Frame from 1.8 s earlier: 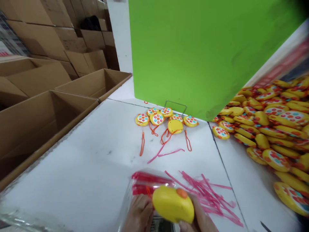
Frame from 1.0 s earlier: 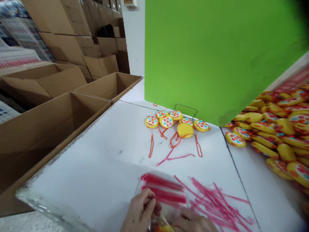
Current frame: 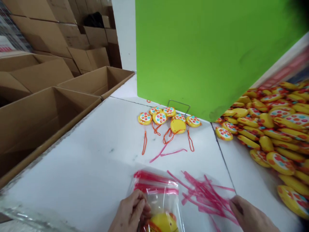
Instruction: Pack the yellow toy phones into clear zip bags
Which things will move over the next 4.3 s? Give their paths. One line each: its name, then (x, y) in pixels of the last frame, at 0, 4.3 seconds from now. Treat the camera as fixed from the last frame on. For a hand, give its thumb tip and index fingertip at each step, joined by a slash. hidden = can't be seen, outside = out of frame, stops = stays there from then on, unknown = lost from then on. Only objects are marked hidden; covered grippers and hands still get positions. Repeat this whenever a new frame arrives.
yellow toy phone: (178, 126) (150, 222)
left hand: (147, 199)/(147, 209) (143, 197)/(147, 197)
right hand: (225, 202)/(231, 212) (159, 206)/(153, 203)

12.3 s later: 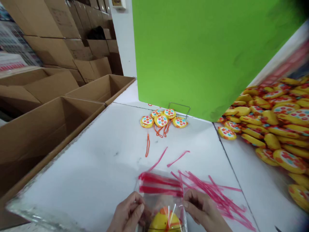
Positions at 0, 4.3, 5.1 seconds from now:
yellow toy phone: (180, 122) (161, 222) (163, 220)
left hand: (147, 203)/(145, 212) (153, 196)/(154, 206) (149, 202)/(152, 212)
right hand: (181, 199)/(187, 209) (170, 206)/(172, 203) (214, 185)/(214, 191)

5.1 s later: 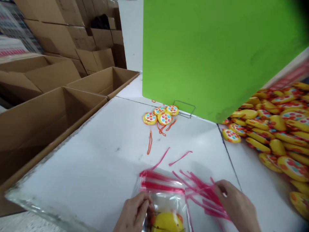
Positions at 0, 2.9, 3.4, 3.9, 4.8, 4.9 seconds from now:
yellow toy phone: (165, 118) hidden hidden (162, 223) (167, 224) (167, 225)
clear zip bag: hidden hidden (157, 206) (160, 207) (167, 209) (167, 209)

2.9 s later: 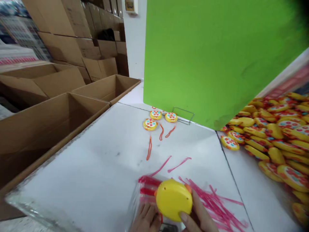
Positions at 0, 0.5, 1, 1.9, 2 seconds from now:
clear zip bag: hidden (155, 213) (158, 214) (165, 216) (165, 217)

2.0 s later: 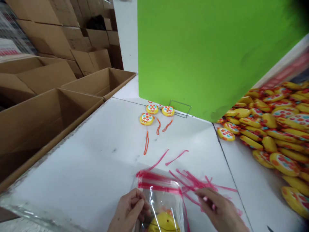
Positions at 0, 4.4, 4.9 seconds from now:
left hand: (147, 198)/(146, 204) (165, 216)/(165, 213) (146, 209)/(148, 206)

